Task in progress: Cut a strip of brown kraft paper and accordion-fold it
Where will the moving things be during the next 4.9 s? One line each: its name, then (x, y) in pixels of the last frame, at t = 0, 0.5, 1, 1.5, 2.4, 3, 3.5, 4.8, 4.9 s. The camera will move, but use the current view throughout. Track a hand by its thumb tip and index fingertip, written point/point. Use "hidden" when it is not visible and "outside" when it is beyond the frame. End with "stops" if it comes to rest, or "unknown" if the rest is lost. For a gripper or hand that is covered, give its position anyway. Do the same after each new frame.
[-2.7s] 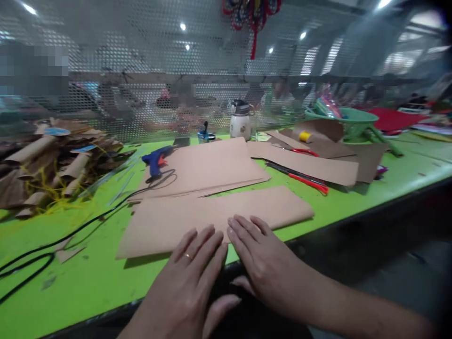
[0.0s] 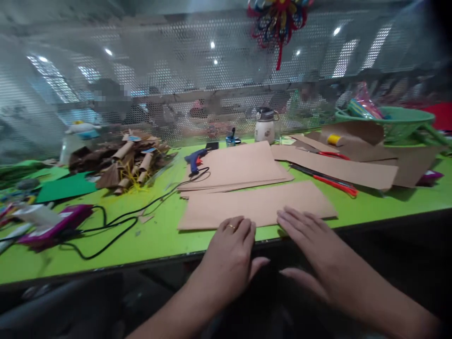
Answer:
folded brown kraft paper sheet: (256, 206) (253, 210) (252, 210) (253, 211) (249, 208) (247, 207) (246, 207) (252, 206) (251, 204)
long knife with red handle: (323, 179) (323, 179) (323, 179) (323, 179) (317, 175) (329, 180) (337, 187) (348, 190) (350, 189)
left hand: (265, 259)/(263, 230) (226, 271)/(218, 232) (191, 265)/(189, 235) (188, 243)/(192, 236) (267, 210)/(260, 201) (268, 196)/(252, 192) (263, 194)/(254, 188) (265, 188)/(251, 192) (266, 189)/(251, 193)
right hand: (294, 265)/(283, 224) (276, 259)/(265, 226) (277, 257)/(265, 226) (274, 250)/(269, 223) (332, 185)/(331, 180) (347, 195)/(345, 188) (351, 199)/(349, 191) (358, 201)/(350, 191) (361, 201)/(353, 191)

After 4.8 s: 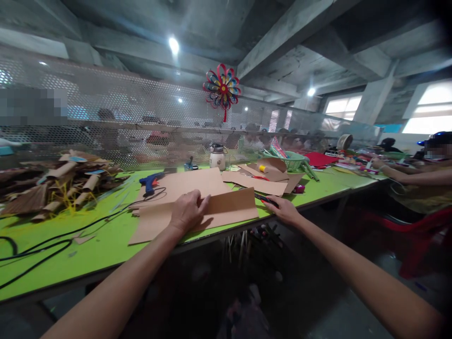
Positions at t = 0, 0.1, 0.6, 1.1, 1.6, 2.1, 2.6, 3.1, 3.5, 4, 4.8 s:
long knife with red handle: (263, 199) (263, 198) (277, 199) (272, 194) (273, 186) (273, 186) (284, 180) (256, 186) (254, 187) (256, 187) (267, 185)
right hand: (266, 204)/(264, 199) (267, 203)/(265, 199) (285, 207)/(283, 199) (282, 200)/(279, 192) (283, 190)/(278, 184) (283, 189)/(277, 184) (272, 190)/(274, 186) (254, 197)/(251, 193) stops

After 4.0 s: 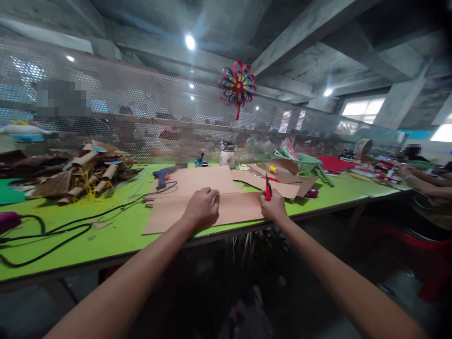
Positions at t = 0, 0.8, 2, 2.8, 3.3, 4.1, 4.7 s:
long knife with red handle: (268, 187) (280, 185) (285, 182) (264, 191) (261, 188) (280, 214) (278, 221)
left hand: (217, 200)/(218, 199) (215, 202)/(218, 200) (216, 203)/(218, 201) (214, 198)/(220, 190) (233, 201)/(243, 188) (231, 201)/(232, 199) (242, 206)/(241, 204)
right hand: (263, 196)/(262, 194) (265, 196)/(264, 194) (267, 194)/(268, 195) (258, 207)/(256, 203) (252, 206)/(252, 201) (288, 215)/(287, 213) (291, 229)/(274, 216)

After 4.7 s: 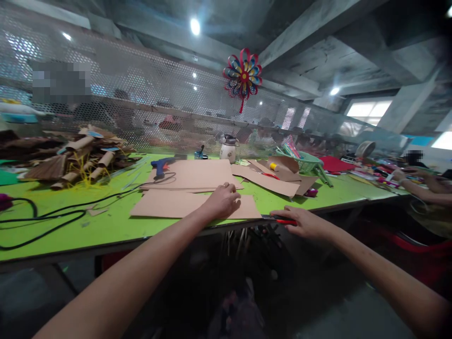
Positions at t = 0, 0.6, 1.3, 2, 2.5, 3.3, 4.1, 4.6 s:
folded brown kraft paper sheet: (198, 205) (198, 207) (197, 206) (196, 206) (199, 207) (194, 212) (194, 216) (195, 216)
long knife with red handle: (275, 218) (275, 220) (279, 224) (269, 225) (261, 226) (254, 223) (251, 225) (245, 227)
left hand: (240, 201)/(240, 199) (243, 214)/(245, 208) (243, 214)/(246, 207) (241, 210)/(246, 207) (240, 210)/(245, 207) (234, 208)/(233, 211) (210, 220)/(215, 216) (209, 220)/(215, 215)
right hand: (288, 227)/(272, 213) (291, 228)/(271, 217) (292, 234)/(278, 223) (277, 233)/(278, 234) (268, 235)/(271, 237) (260, 231)/(263, 232) (260, 235)/(261, 234) (251, 236)/(254, 235)

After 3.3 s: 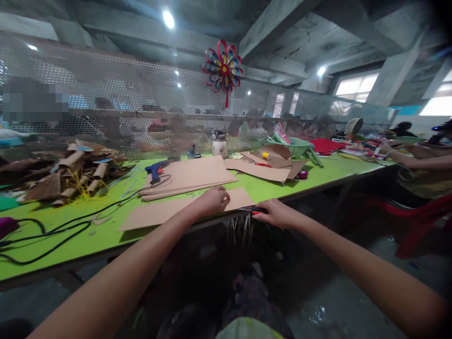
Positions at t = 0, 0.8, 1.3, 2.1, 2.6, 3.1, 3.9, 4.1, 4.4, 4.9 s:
folded brown kraft paper sheet: (192, 208) (192, 212) (193, 211) (194, 211) (196, 210) (196, 211) (201, 210) (201, 210) (202, 209) (204, 207)
long knife with red handle: (249, 210) (246, 212) (241, 215) (232, 219) (232, 218) (228, 220) (212, 226) (206, 228) (197, 230) (196, 230)
left hand: (229, 199)/(229, 202) (207, 213)/(212, 209) (207, 213)/(212, 209) (207, 213)/(212, 210) (182, 216)/(188, 215) (179, 218)/(188, 215) (179, 219)/(188, 215) (179, 219)/(188, 215) (179, 219)/(188, 215) (187, 217)/(194, 212)
right hand: (254, 216)/(258, 217) (254, 219)/(256, 219) (246, 222)/(250, 220) (235, 227)/(241, 225) (236, 226)/(241, 225) (231, 227)/(239, 226) (217, 234)/(224, 232) (210, 237)/(217, 235) (200, 239)/(209, 236) (200, 238)/(209, 236)

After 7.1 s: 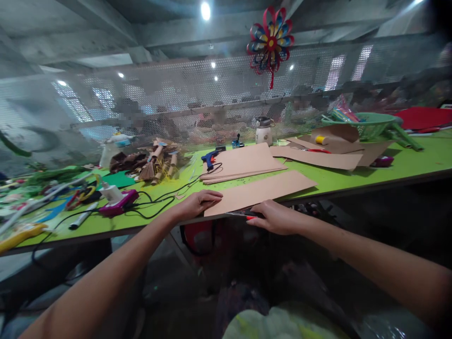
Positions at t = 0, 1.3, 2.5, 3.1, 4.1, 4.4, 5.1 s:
folded brown kraft paper sheet: (257, 191) (256, 192) (257, 192) (260, 188) (262, 184) (265, 185) (264, 181)
long knife with red handle: (244, 215) (232, 217) (295, 153) (301, 162) (300, 164) (299, 166) (297, 161)
left hand: (218, 204)/(225, 201) (219, 204)/(226, 201) (218, 209)/(223, 200) (218, 209)/(223, 203) (220, 197)/(222, 198) (225, 200)/(223, 199) (231, 180)/(228, 182)
right hand: (249, 223)/(256, 223) (236, 225)/(245, 225) (298, 163)/(297, 161) (305, 165)/(309, 160) (304, 168)/(307, 164) (306, 169)/(306, 164) (305, 166)/(305, 161)

